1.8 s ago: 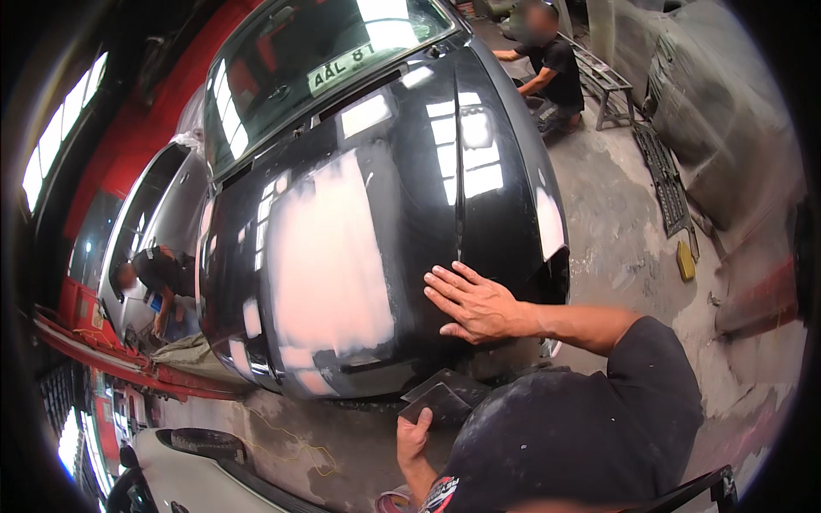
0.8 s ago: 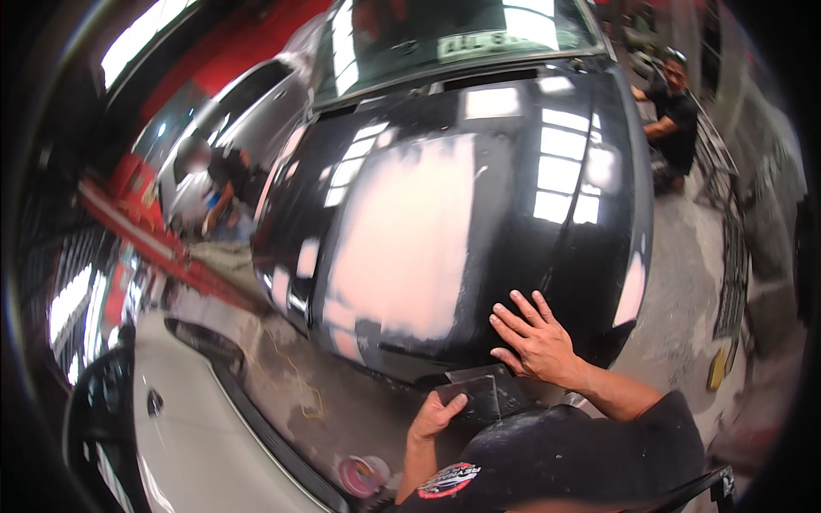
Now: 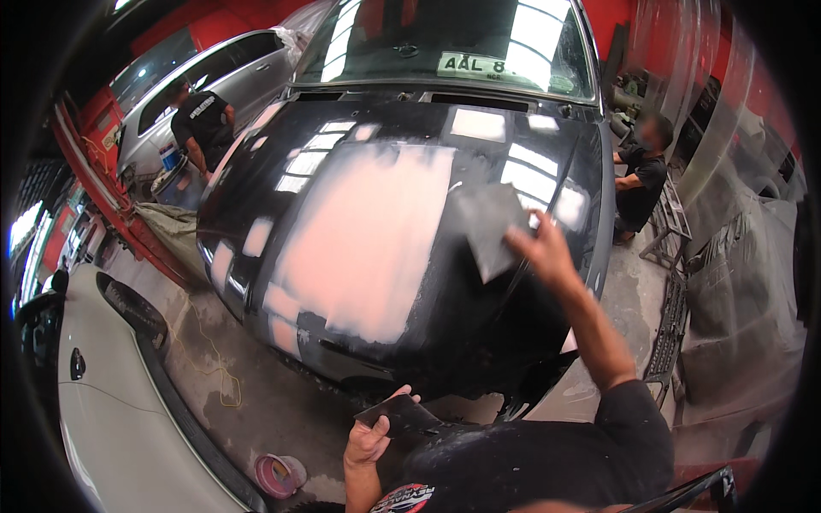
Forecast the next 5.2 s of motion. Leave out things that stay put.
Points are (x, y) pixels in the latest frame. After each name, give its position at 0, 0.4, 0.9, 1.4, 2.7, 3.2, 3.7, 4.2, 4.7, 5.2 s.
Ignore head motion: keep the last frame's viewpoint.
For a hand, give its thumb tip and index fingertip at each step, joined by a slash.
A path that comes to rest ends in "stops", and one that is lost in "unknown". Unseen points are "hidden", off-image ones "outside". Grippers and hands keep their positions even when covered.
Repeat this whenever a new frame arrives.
small dark metal spreader: (396, 417) (400, 420) (409, 417) (399, 420) (507, 286) (499, 291) (510, 292) (511, 287) (513, 286) (520, 284)
large silver metal spreader: (491, 228) (497, 184) (490, 188) (515, 237) (479, 330) (471, 332) (477, 333) (476, 323) (479, 326) (482, 320)
left hand: (386, 419)/(401, 396) (390, 422)/(405, 401) (401, 417)/(416, 398) (385, 421)/(396, 403) (265, 317)/(253, 314) (311, 231)/(280, 243) (401, 293)/(369, 263) (346, 185)/(312, 187) (437, 281)/(395, 253) (317, 185)/(288, 188)
right hand: (505, 236)/(511, 220) (506, 182)/(513, 163) (502, 183)/(503, 164) (523, 236)/(497, 213) (517, 303)/(508, 303) (505, 310)/(501, 310) (516, 310)/(508, 312) (517, 305)/(509, 307) (520, 304)/(512, 305) (526, 302)/(518, 301)

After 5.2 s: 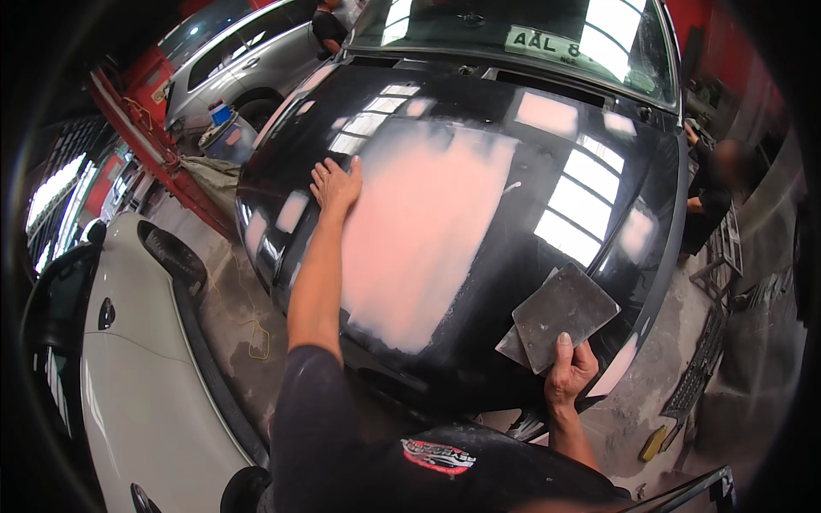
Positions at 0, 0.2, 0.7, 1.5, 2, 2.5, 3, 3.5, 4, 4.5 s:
small dark metal spreader: (564, 314) (567, 315) (574, 301) (277, 382) (229, 355) (191, 250) (201, 224) (235, 174) (262, 134) (283, 115)
large silver metal spreader: (514, 345) (513, 343) (527, 335) (292, 420) (233, 381) (193, 274) (191, 239) (221, 188) (248, 144) (271, 120)
left hand: (361, 162)/(329, 160) (385, 181)/(348, 174) (470, 333)/(432, 294) (316, 443)/(335, 438) (221, 364)/(225, 352) (208, 309)/(216, 309) (199, 229)/(206, 225) (233, 177)/(239, 168) (267, 136)/(276, 133) (299, 89)/(303, 86)
right hand: (565, 336)/(557, 332) (567, 336)/(558, 332) (578, 319)/(567, 318) (281, 390)/(295, 399) (222, 357)/(237, 364) (191, 254)/(201, 263) (194, 222)/(200, 231) (228, 173)/(232, 181) (260, 133)/(261, 142) (278, 116)/(275, 125)

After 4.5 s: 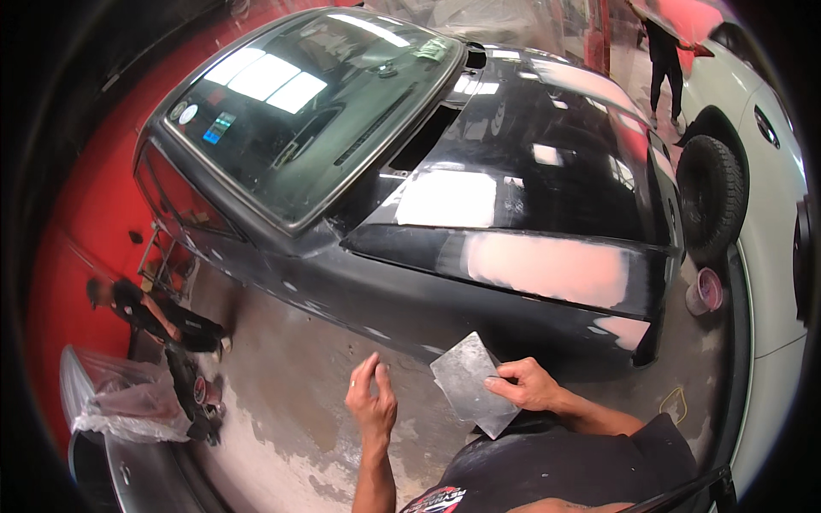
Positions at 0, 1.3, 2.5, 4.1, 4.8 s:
small dark metal spreader: (475, 382) (463, 352) (409, 350) outside outside
large silver metal spreader: (489, 423) (467, 406) (436, 392) outside hidden
left hand: (384, 366)/(376, 352) (450, 264)/(439, 220) (337, 372)/(325, 347) outside outside
right hand: (486, 384)/(506, 391) (481, 362)/(484, 370) (419, 347)/(427, 362) outside unknown

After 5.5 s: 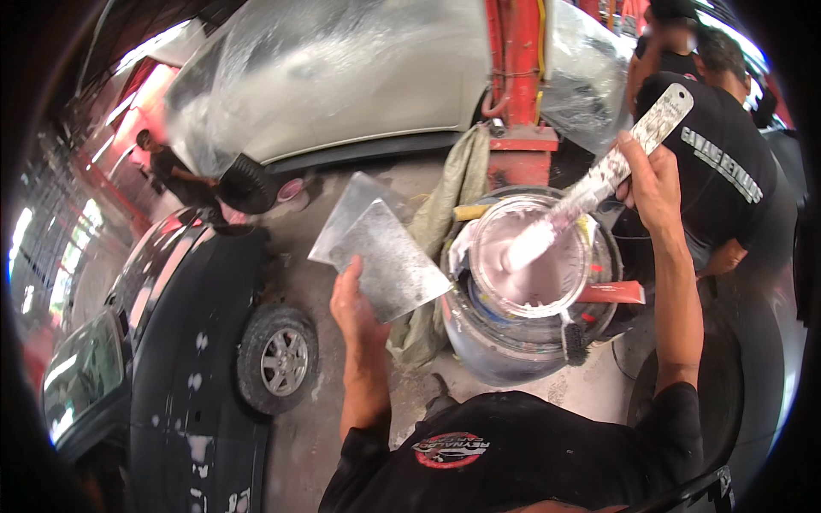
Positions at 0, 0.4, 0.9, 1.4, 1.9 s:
small dark metal spreader: (387, 262) (430, 236) (462, 225) (473, 244) (463, 241)
large silver metal spreader: (350, 218) (385, 178) (422, 164) (431, 168) (429, 183)
long filler-coated mixing stick: (597, 182) (655, 167) (673, 108) (621, 158) (611, 208)
left hand: (350, 257)/(359, 246) (389, 217)/(404, 206) (423, 203)/(443, 196) (425, 216)/(452, 205) (417, 220)/(448, 204)
right hand: (623, 135)/(612, 157) (712, 126)/(694, 124) (755, 110)/(739, 96) (696, 112)/(676, 112) (718, 191)/(682, 185)

